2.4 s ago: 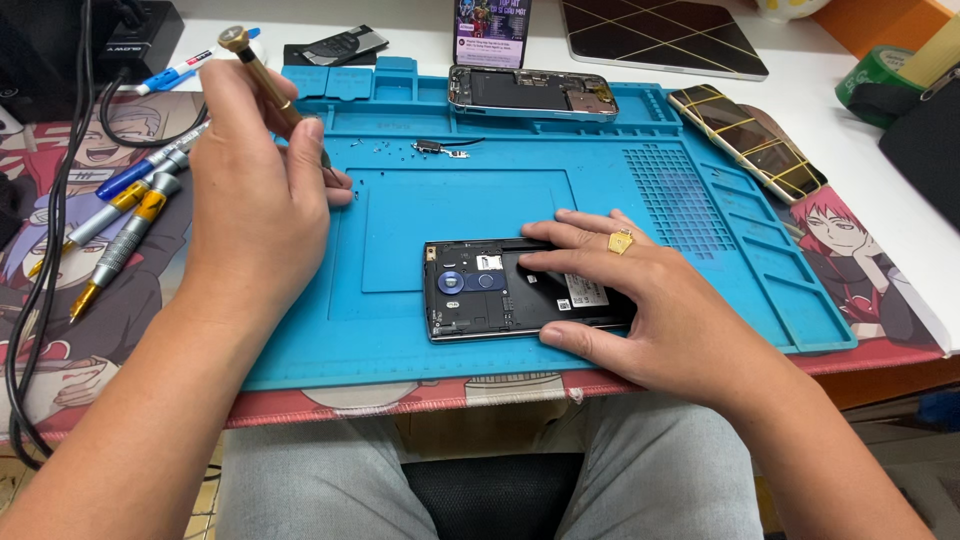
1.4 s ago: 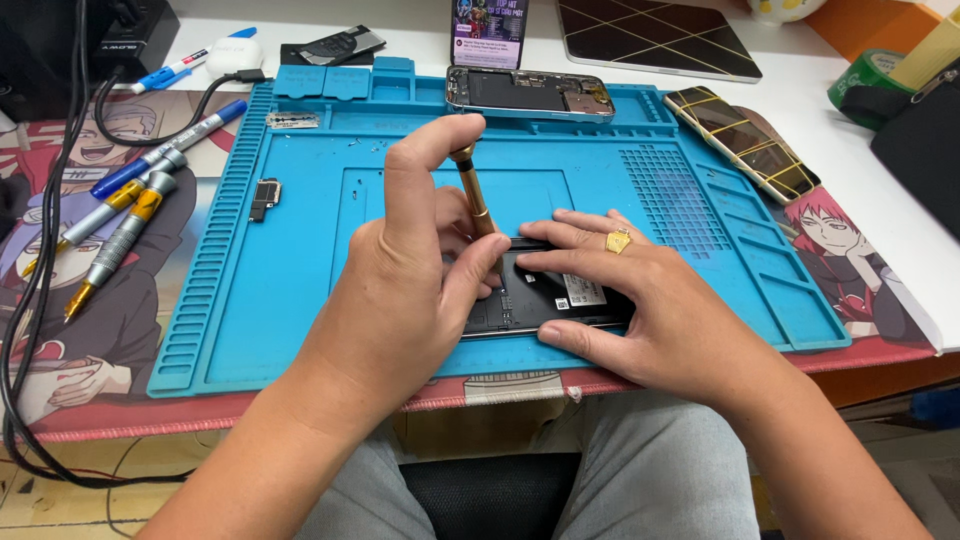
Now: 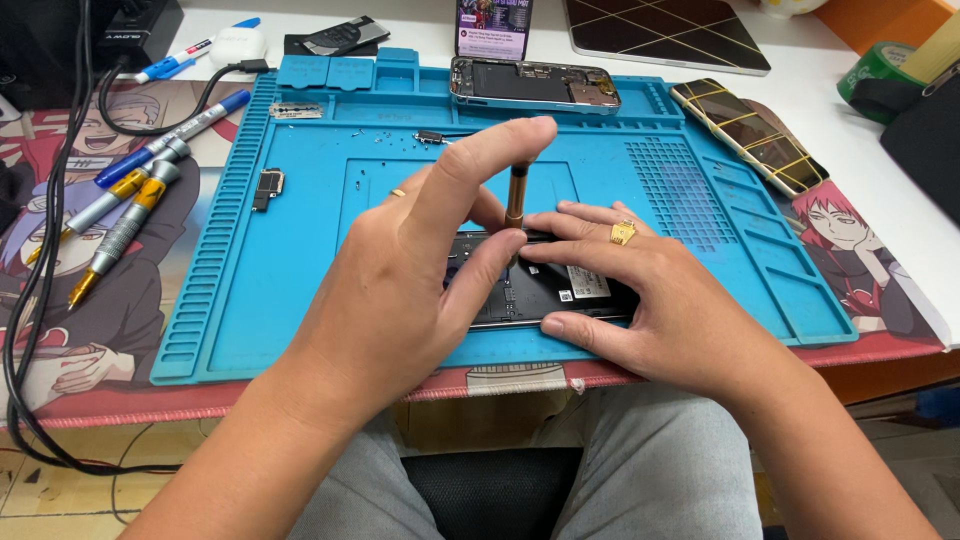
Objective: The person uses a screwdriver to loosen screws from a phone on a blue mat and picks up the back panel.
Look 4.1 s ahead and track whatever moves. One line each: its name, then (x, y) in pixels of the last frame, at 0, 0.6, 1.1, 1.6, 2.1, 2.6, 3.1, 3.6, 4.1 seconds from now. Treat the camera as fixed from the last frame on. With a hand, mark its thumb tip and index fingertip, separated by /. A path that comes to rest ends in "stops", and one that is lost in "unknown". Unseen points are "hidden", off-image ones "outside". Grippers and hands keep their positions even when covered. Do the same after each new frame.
gold precision screwdriver: (516, 202) (472, 172) (291, 103) (367, 167) (401, 232) (440, 256) (438, 263) (439, 254) (427, 251)
left hand: (515, 238)/(538, 139) (491, 213)/(446, 67) (312, 116)/(293, 97) (387, 189)/(334, 83) (422, 265)/(381, 142) (440, 287)/(459, 193) (459, 287)/(457, 190) (449, 283)/(458, 189) (438, 290)/(426, 169)

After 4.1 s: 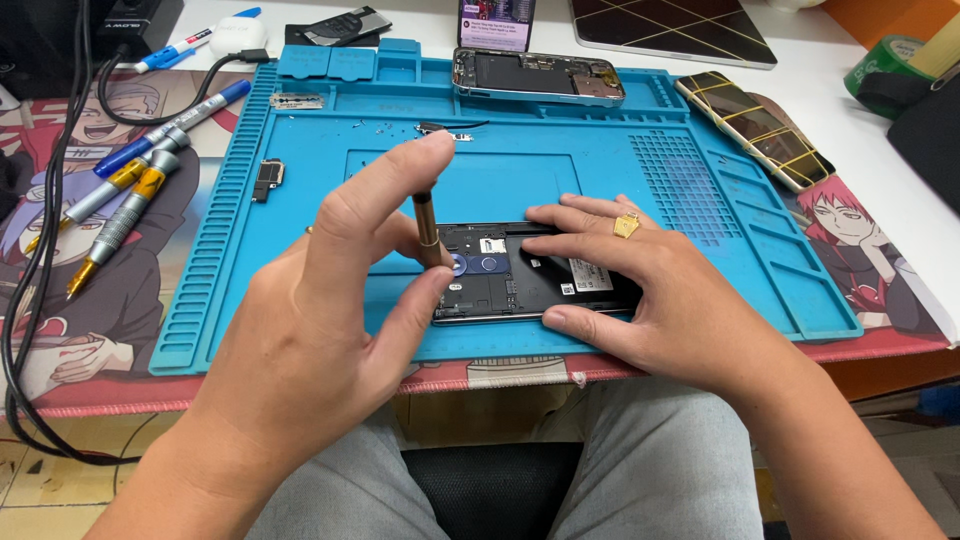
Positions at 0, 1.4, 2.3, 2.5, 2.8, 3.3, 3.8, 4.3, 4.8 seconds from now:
gold precision screwdriver: (429, 240) (268, 82) (261, 91) (271, 90) (286, 94) (312, 99) (310, 101) (297, 101) (315, 112)
black phone with back cover off: (535, 272) (535, 272) (554, 261) (556, 267) (563, 242) (654, 170) (634, 167) (575, 257) (558, 267)
left hand: (440, 279)/(428, 155) (292, 81)/(271, 73) (279, 80)/(263, 76) (289, 86)/(274, 77) (306, 90)/(290, 81) (337, 102)/(319, 94) (339, 104)/(321, 93) (319, 103)/(302, 85) (335, 126)/(335, 103)
right hand: (545, 321)/(523, 250) (555, 307)/(544, 217) (596, 332)/(575, 219) (613, 300)/(583, 199) (626, 222)/(621, 145) (737, 79)/(720, 87) (656, 93)/(635, 75) (514, 189)/(487, 185) (485, 217)/(466, 214)

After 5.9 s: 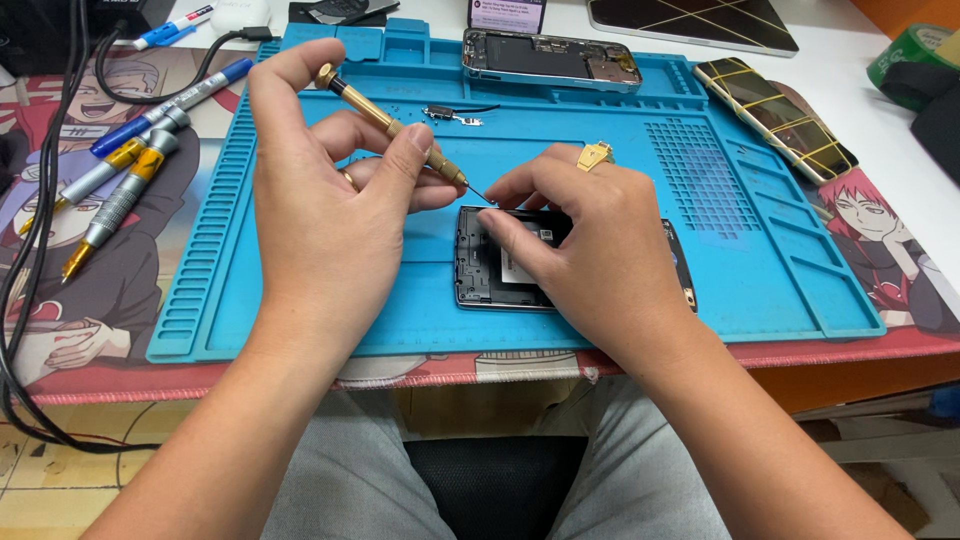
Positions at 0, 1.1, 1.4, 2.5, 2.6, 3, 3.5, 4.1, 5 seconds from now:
gold precision screwdriver: (396, 131) (405, 130) (410, 128) (449, 140) (455, 151) (458, 166) (473, 179) (464, 172) (460, 150)
left hand: (421, 130)/(346, 62) (428, 132)/(357, 52) (429, 141)/(365, 47) (448, 164)/(443, 52) (456, 177)/(459, 76) (453, 185)/(464, 108) (462, 198)/(498, 127) (459, 187)/(475, 104) (460, 165)/(465, 80)
right hand: (485, 218)/(496, 209) (490, 212)/(502, 218) (490, 212)/(502, 216) (494, 226)/(472, 223) (496, 227)/(471, 224) (495, 236)/(478, 237) (502, 237)/(477, 240) (503, 238)/(478, 241) (514, 238)/(497, 227)

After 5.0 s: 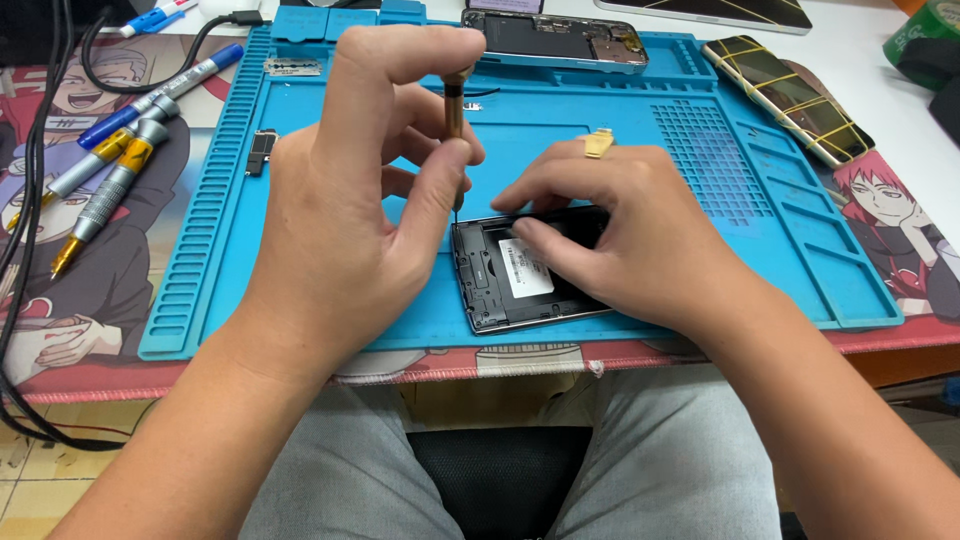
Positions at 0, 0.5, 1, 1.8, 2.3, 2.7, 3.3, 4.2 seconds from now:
gold precision screwdriver: (454, 132) (457, 157) (472, 157) (418, 126) (343, 143) (362, 145) (305, 113) (389, 139)
black phone with back cover off: (570, 266) (569, 274) (570, 276) (573, 274) (572, 279) (568, 275) (542, 269) (538, 271)
left hand: (455, 149)/(458, 55) (457, 175)/(465, 84) (466, 184)/(487, 98) (438, 148)/(389, 27) (356, 160)/(286, 44) (375, 162)/(305, 50) (314, 123)/(236, 32) (405, 134)/(330, 71)
right hand: (515, 226)/(496, 215) (499, 352)/(509, 218) (494, 323)/(512, 220) (494, 331)/(512, 217) (478, 329)/(496, 217) (549, 335)/(579, 214) (517, 327)/(551, 208) (483, 246)/(495, 204)

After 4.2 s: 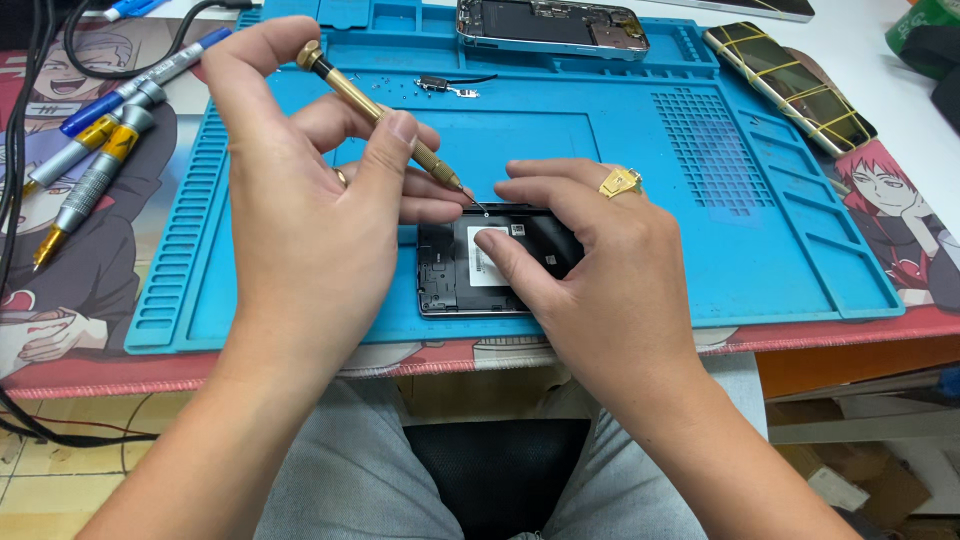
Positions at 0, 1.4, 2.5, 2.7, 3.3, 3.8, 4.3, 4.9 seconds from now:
gold precision screwdriver: (387, 125) (368, 101) (443, 150) (447, 145) (464, 153) (461, 152) (455, 147) (442, 139)
left hand: (404, 119)/(326, 52) (394, 107)/(304, 5) (458, 172)/(454, 74) (452, 175)/(457, 63) (459, 173)/(488, 83) (440, 179)/(480, 74) (440, 171)/(469, 56) (449, 166)/(435, 46)
right hand: (483, 236)/(496, 192) (443, 284)/(467, 229) (433, 313)/(458, 221) (433, 313)/(455, 222) (435, 310)/(461, 219) (436, 315)/(458, 230) (435, 314)/(457, 228) (431, 314)/(456, 220)

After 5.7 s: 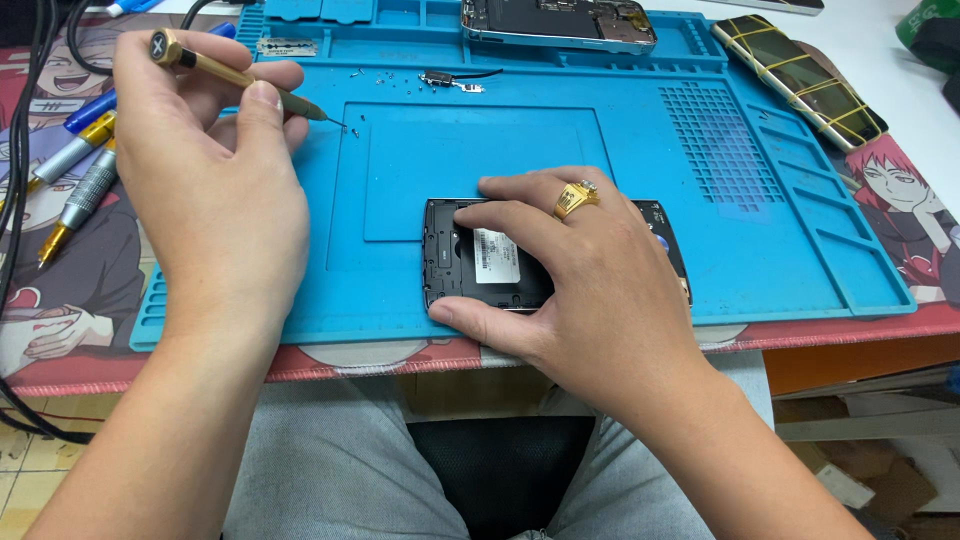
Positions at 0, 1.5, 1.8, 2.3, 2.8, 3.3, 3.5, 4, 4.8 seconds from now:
gold precision screwdriver: (247, 84) (405, 133) (405, 135) (368, 95) (386, 135) (409, 142) (423, 157) (429, 169) (435, 171)
left hand: (252, 93)/(233, 61) (418, 138)/(397, 106) (419, 141)/(398, 105) (383, 103)/(322, 37) (400, 145)/(340, 35) (441, 152)/(403, 56) (415, 166)/(427, 86) (425, 173)/(441, 112) (428, 177)/(445, 109)
right hand: (437, 310)/(463, 218) (497, 233)/(509, 239) (501, 233)/(508, 238) (469, 262)/(489, 196) (433, 333)/(461, 221) stops

